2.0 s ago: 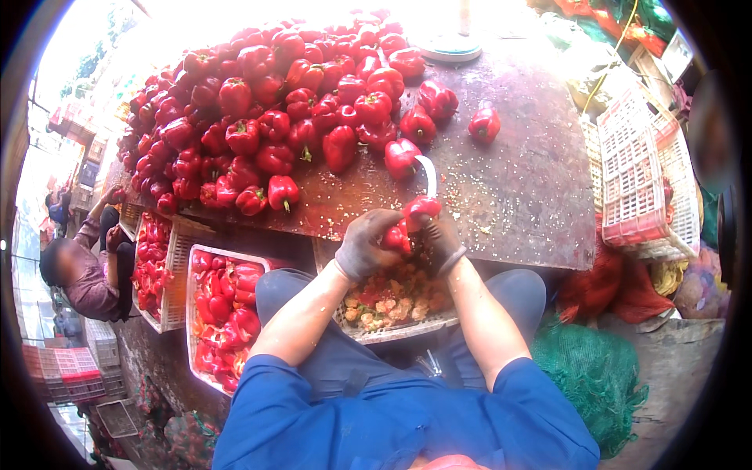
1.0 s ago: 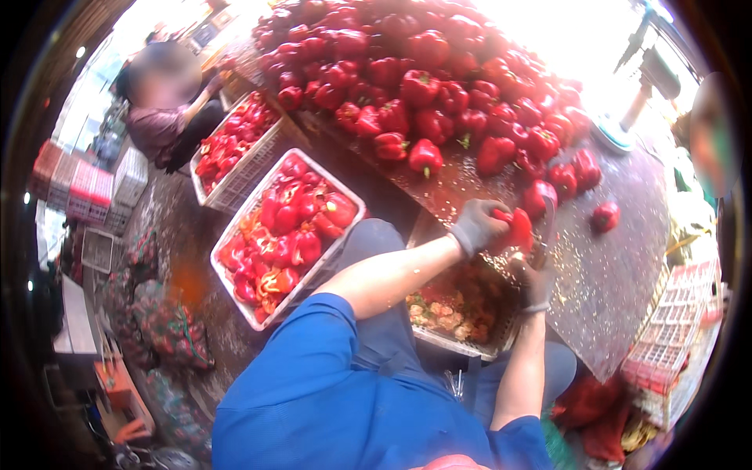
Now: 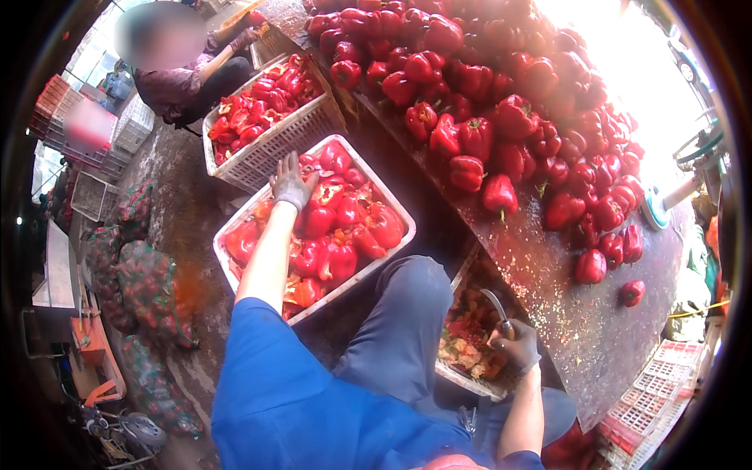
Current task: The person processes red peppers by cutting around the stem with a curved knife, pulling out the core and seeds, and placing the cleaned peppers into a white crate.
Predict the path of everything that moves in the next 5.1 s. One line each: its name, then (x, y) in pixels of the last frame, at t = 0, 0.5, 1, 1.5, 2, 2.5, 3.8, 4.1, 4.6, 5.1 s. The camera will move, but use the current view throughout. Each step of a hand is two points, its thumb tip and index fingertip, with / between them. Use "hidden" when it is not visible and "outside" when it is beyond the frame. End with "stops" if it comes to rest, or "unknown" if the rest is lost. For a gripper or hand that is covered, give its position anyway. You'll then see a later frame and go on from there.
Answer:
curved knife: (503, 320) (490, 317) (498, 326) (556, 297) (545, 288) (526, 294) (585, 307) (574, 300) (575, 301) (580, 305)
red bell pepper: (499, 194) (499, 194) (500, 192) (511, 222) (547, 285) (534, 274) (567, 315) (552, 314) (558, 313) (561, 321)
left hand: (313, 173)/(294, 151) (310, 174)/(302, 161) (492, 182)/(463, 178) (503, 222)/(483, 209) (526, 291)/(523, 261) (529, 260)/(519, 239) (545, 308)/(557, 288) (539, 307)/(557, 288) (547, 301)/(553, 291) (554, 307)/(557, 299)
right hand: (495, 342)/(499, 327) (491, 337)/(490, 330) (502, 345)/(500, 335) (552, 310)/(547, 299) (542, 297)/(543, 281) (525, 307)/(525, 294) (570, 313)/(562, 300) (548, 311)/(553, 302) (553, 308)/(554, 300) (552, 323)/(560, 302)

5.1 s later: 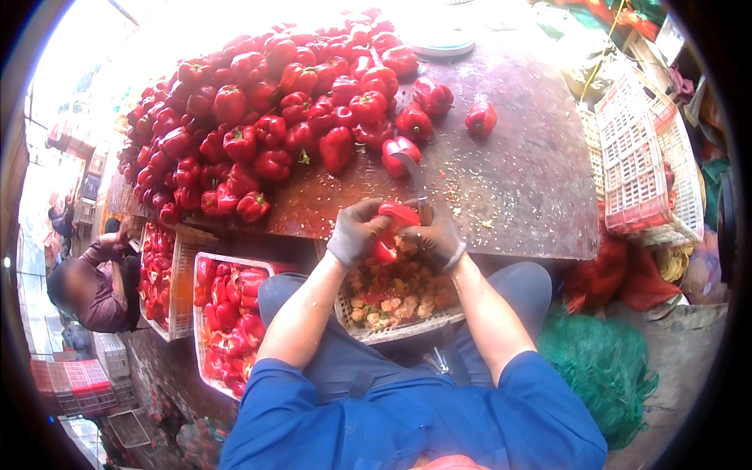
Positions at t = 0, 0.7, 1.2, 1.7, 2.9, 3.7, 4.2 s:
curved knife: (419, 192) (406, 200) (418, 195) (427, 193) (423, 194) (426, 189) hidden
red bell pepper: (392, 228) (386, 228) (393, 225) (406, 228) (396, 221) (407, 222) (397, 209)
left hand: (389, 220)/(392, 210) (375, 219)/(380, 207) (382, 217)/(381, 202) (399, 230)/(397, 211) (381, 215)/(378, 194) (398, 220)/(395, 199) (381, 202)/(378, 191)
right hand: (402, 232)/(403, 208) (402, 238)/(400, 214) (401, 220)/(407, 211) (407, 219)/(417, 210) (413, 223)/(414, 217) (412, 223)/(412, 212) (427, 218)/(428, 208)

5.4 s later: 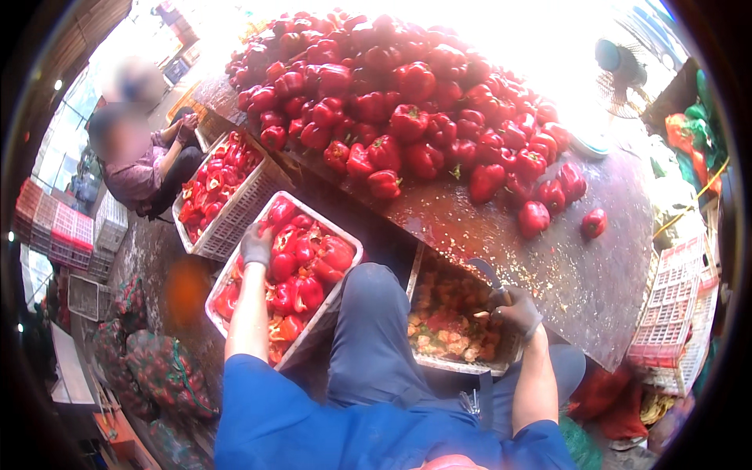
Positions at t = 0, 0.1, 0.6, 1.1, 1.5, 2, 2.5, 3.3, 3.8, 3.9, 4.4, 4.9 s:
curved knife: (496, 286) (498, 285) (511, 268) (511, 255) (515, 257) (498, 262) (480, 274) (498, 271) (528, 259) (535, 258) (541, 259) (542, 257)
red bell pepper: (384, 184) (384, 184) (423, 206) (478, 230) (496, 246) (490, 252) (488, 250) (475, 224) (515, 262) (517, 265) (522, 268) (528, 266)
left hand: (267, 228)/(260, 223) (306, 211)/(303, 205) (420, 211)/(421, 196) (454, 222)/(446, 206) (490, 257)/(477, 229) (477, 261)/(471, 234) (477, 256)/(464, 238) (467, 222)/(461, 215) (500, 266)/(497, 257) (496, 267)/(496, 258) (505, 275)/(509, 257) (509, 279)/(518, 252)
right hand: (495, 311)/(493, 302) (496, 311)/(494, 301) (505, 289)/(505, 280) (503, 271)/(502, 269) (507, 268)/(503, 265) (490, 273)/(486, 275) (474, 288)/(476, 286) (487, 289)/(493, 284) (506, 274)/(510, 264) (514, 272)/(512, 263) (522, 272)/(518, 269) (514, 271)/(515, 257)

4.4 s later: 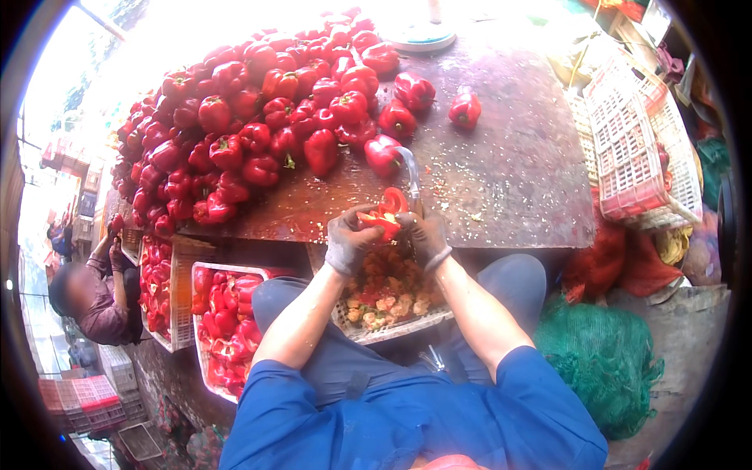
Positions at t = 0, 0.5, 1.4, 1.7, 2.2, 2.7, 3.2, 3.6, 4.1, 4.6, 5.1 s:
curved knife: (415, 188) (416, 185) (401, 175) (398, 180) (403, 181) (421, 175) (418, 186) (398, 199) (396, 216) (393, 232) (444, 179)
red bell pepper: (387, 214) (392, 208) (388, 213) (389, 216) (384, 207) (400, 215) (365, 196) (190, 263) (226, 286) hidden hidden
left hand: (379, 228)/(379, 207) (389, 228)/(381, 198) (378, 234)/(378, 210) (382, 239)/(380, 213) (378, 226)/(371, 204) (391, 248)/(390, 215) (351, 218)/(348, 193) (199, 284)/(180, 272) (238, 290)/(223, 277) (252, 236)/(249, 230) (396, 150)/(369, 156)
right hand: (396, 215)/(399, 211) (388, 219)/(389, 202) (397, 238)/(384, 216) (398, 235)/(385, 210) (395, 210)/(385, 195) (400, 204)/(398, 197) (407, 220)/(405, 212) (401, 237)/(398, 231) (401, 261)/(400, 256) (394, 252)/(395, 244) (434, 193)/(431, 193)

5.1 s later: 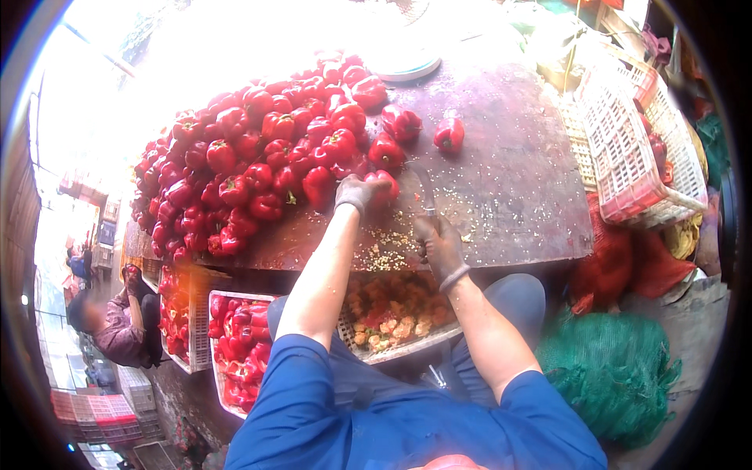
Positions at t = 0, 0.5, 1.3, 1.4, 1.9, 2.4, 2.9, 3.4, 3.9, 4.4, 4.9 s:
curved knife: (429, 204) (402, 224) (417, 221) (412, 214) (414, 207) (421, 204) (417, 206) (419, 206) (408, 214) (421, 204) (403, 213)
red bell pepper: (381, 188) (382, 219) (367, 210) (379, 221) (388, 242) (388, 242) (387, 244) (393, 237) (386, 248) (384, 240) (380, 235)
left hand: (387, 180)/(364, 187) (384, 235)/(370, 207) (365, 215)/(359, 201) (372, 227)/(369, 206) (389, 246)/(386, 222) (372, 248)/(382, 226) (380, 245)/(383, 222) (381, 239)/(382, 225) (380, 241)/(387, 236) (372, 233)/(377, 229) (368, 237)/(370, 221)
right hand: (419, 219)/(418, 219) (400, 241)/(409, 228) (405, 244)/(419, 223) (397, 234)/(409, 215) (399, 241)/(402, 229) (410, 235)/(403, 225) (398, 243)/(402, 227) (394, 239)/(403, 228) (399, 254)/(398, 225) (406, 240)/(413, 227) (397, 246)/(397, 235)

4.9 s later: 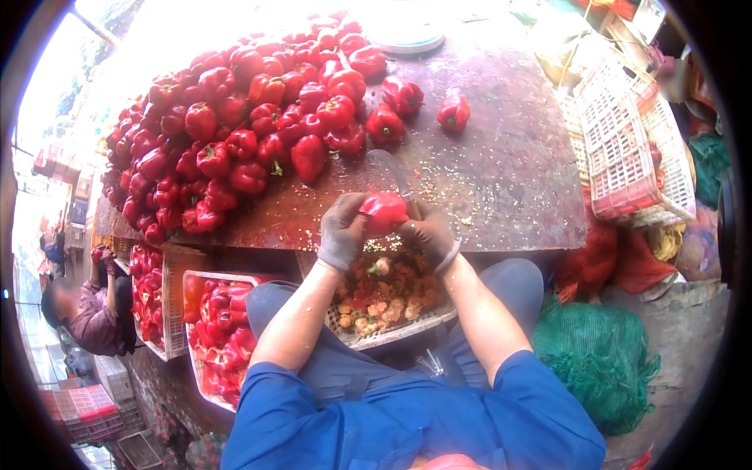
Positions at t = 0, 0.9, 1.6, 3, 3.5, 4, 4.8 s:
curved knife: (405, 190) hidden hidden (516, 169) (486, 171) (497, 169) (430, 182)
red bell pepper: (383, 213) (399, 210) (228, 343) hidden hidden hidden hidden
red bell pepper: (454, 114) (454, 114) (454, 114) (452, 112) (416, 120) (420, 115) (382, 192)
left hand: (366, 215)/(369, 197) (385, 205)/(391, 194) (235, 350)/(221, 344) (458, 122)/(432, 110) (404, 157)/(388, 144) (427, 114)/(402, 121) (383, 207)/(366, 190)
right hand: (398, 225)/(397, 214) (410, 217)/(410, 196) (406, 209)/(406, 200) (496, 177)/(494, 175) (473, 179)/(468, 180) (482, 180)/(478, 179) (423, 203)/(425, 194)

